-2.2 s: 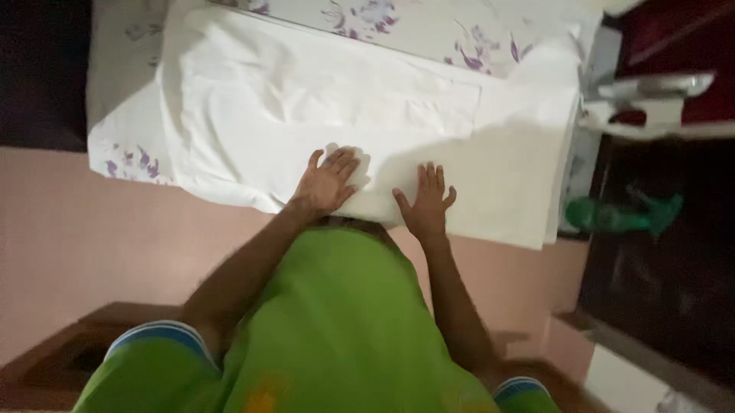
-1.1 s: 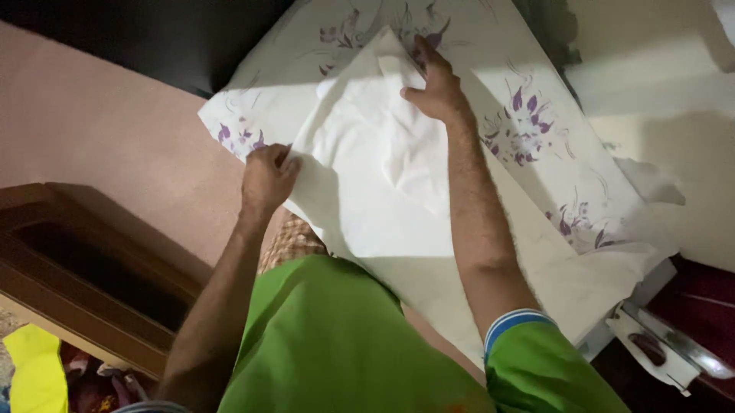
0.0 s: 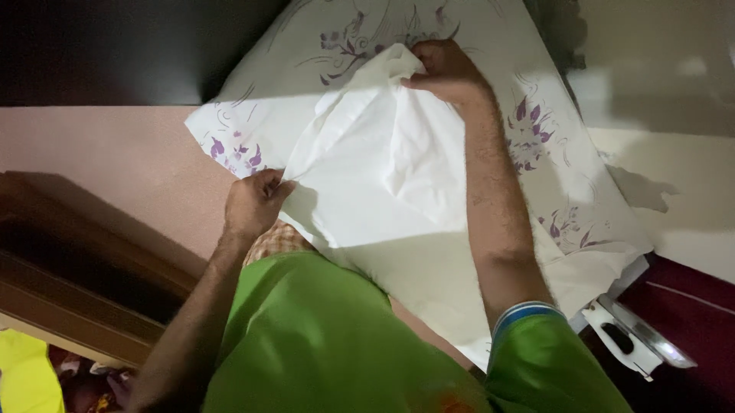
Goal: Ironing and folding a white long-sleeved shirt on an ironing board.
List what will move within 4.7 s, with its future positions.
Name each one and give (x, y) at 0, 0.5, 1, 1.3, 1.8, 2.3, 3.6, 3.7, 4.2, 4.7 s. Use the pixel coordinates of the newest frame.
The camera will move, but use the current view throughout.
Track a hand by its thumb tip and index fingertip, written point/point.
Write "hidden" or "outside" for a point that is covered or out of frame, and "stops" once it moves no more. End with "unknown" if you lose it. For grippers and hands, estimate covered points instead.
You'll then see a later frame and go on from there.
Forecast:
white long-sleeved shirt: (436, 218) (429, 198) (421, 190) (416, 190) (425, 208) (419, 230) (459, 271) (467, 273) (480, 268) (498, 283)
left hand: (291, 186)/(283, 183) (277, 152)/(273, 152) (283, 135)/(273, 132) (342, 177)/(340, 141) (389, 221)/(399, 188) (413, 240)/(416, 204) (562, 362)/(575, 355) (569, 358)/(585, 347) (575, 361)/(577, 341) (596, 297)/(612, 292)
right hand: (404, 85)/(404, 65) (402, 49)/(401, 15) unknown

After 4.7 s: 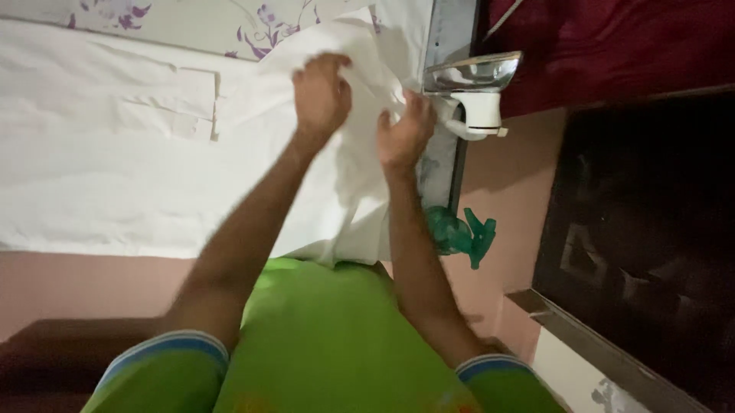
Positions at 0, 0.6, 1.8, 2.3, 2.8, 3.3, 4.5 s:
white long-sleeved shirt: (172, 149) (165, 145) (169, 153) (167, 162) (172, 169) (170, 171) (176, 166)
left hand: (340, 84)/(346, 63) (342, 46)/(345, 21) (380, 139)/(380, 130) (381, 166)/(378, 157) (360, 158)/(355, 155) (374, 184)/(373, 172) (367, 159)/(359, 146)
right hand: (385, 109)/(402, 91) (364, 95)/(371, 78) (384, 130)/(401, 114) (402, 143)/(394, 139) (398, 134)/(405, 126) (411, 113)/(408, 112) (391, 166)/(412, 156)

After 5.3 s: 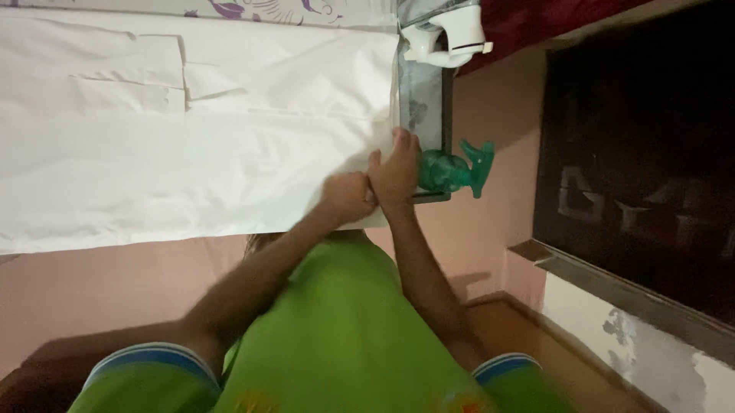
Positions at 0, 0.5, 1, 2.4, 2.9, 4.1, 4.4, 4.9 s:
left hand: (378, 195)/(366, 191) (337, 123)/(339, 103) (356, 122)/(351, 110) (364, 121)/(363, 115) (363, 136)/(363, 108) (343, 107)/(344, 96) (349, 118)/(350, 108) (356, 133)/(358, 119)
right hand: (378, 147)/(397, 126) (382, 97)/(391, 94) (389, 88)/(393, 95) (391, 92)/(395, 99) (375, 97)/(385, 98) (378, 80)/(393, 79) (384, 75)/(391, 74) (391, 66)/(400, 53)

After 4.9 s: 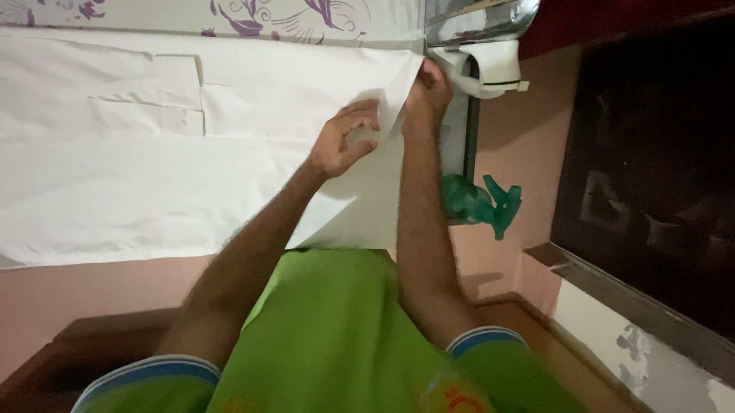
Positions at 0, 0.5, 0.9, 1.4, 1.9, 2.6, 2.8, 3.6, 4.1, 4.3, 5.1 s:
white long-sleeved shirt: (170, 149) (173, 148) (174, 143) (175, 141) (180, 136) (167, 147) (164, 148) (160, 146) (160, 144) (160, 145) (181, 159)
left hand: (373, 147)/(375, 131) (362, 123)/(366, 106) (352, 118)/(366, 96) (367, 110)/(373, 72) (358, 81)/(355, 44) (295, 133)/(284, 94) (249, 127)/(226, 87) (57, 122)/(38, 102) (194, 128)/(193, 93) (243, 165)/(239, 128) (278, 155)/(266, 118)
right hand: (410, 72)/(420, 57) (414, 69)/(420, 64) (422, 58)/(431, 53) (410, 69)/(407, 51) (367, 92)/(389, 55) (324, 104)/(340, 59) (326, 98)/(361, 55) (232, 141)/(242, 87) (243, 175)/(234, 126) (270, 195)/(270, 153) (317, 204)/(336, 174)

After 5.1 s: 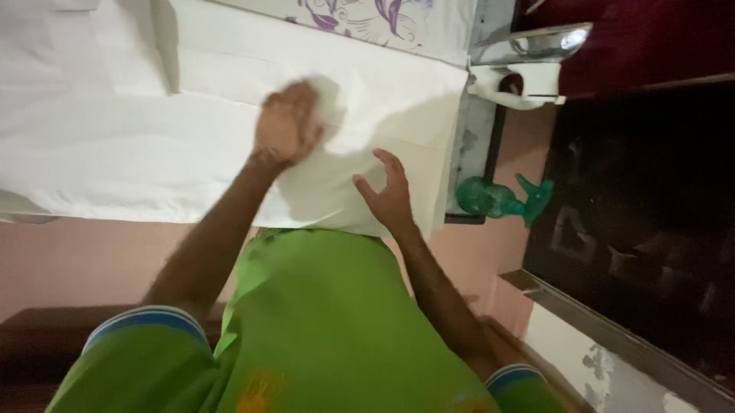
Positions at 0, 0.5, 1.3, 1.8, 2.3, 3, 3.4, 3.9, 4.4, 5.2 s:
green spray bottle: (500, 200) (500, 200) (482, 169) (372, 97) (336, 71) (386, 89) (382, 87) (344, 81) (463, 138) (529, 152)
left hand: (320, 130)/(312, 94) (346, 140)/(335, 99) (409, 154)/(413, 121) (311, 119)/(283, 85) (308, 115)/(278, 82) (308, 117)/(283, 86) (311, 118)/(292, 87) (310, 124)/(283, 89) (404, 161)/(400, 122) (492, 174)/(496, 136)
right hand: (356, 179)/(375, 153) (458, 206)/(469, 217) (470, 166)/(483, 136) (359, 97)/(345, 60) (321, 71)/(303, 40) (372, 86)/(366, 71) (364, 83)/(359, 66) (332, 81)/(321, 62) (451, 128)/(467, 103) (533, 169)/(550, 137)

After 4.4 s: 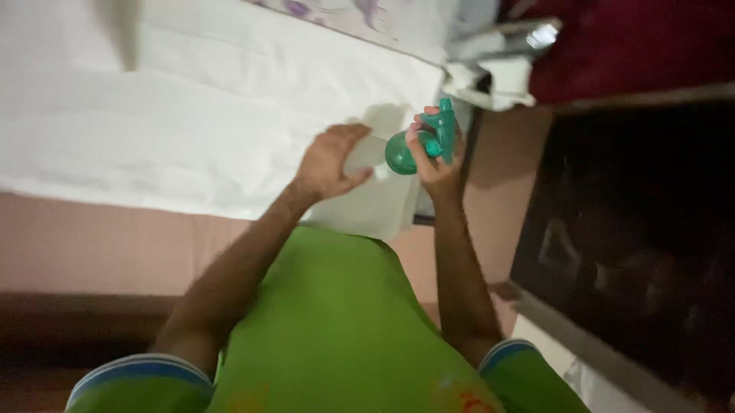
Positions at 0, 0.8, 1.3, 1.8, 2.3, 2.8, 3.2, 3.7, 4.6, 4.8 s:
green spray bottle: (420, 146) (498, 167) (481, 176) stops
white and chrome clothes iron: (497, 69) (497, 69) (497, 69) (526, 19) (337, 49) (283, 42) (226, 14) (253, 38) (245, 42) (252, 35)
left hand: (365, 165)/(363, 125) (456, 186)/(461, 148) (428, 173)/(434, 143) (386, 134)/(374, 91) (254, 71)/(211, 37) (261, 87)/(201, 57) (262, 89)/(204, 61) (247, 93)/(207, 62) (233, 93)/(209, 61) (235, 93)/(212, 59)
right hand: (412, 135)/(429, 111) (495, 184)/(513, 153) (497, 97)/(493, 85) (515, 53)/(520, 29) (328, 37)/(358, 58) (275, 32)/(315, 50) outside/(249, 16) (250, 49)/(294, 43) (234, 39)/(287, 43) (242, 28)/(289, 40)

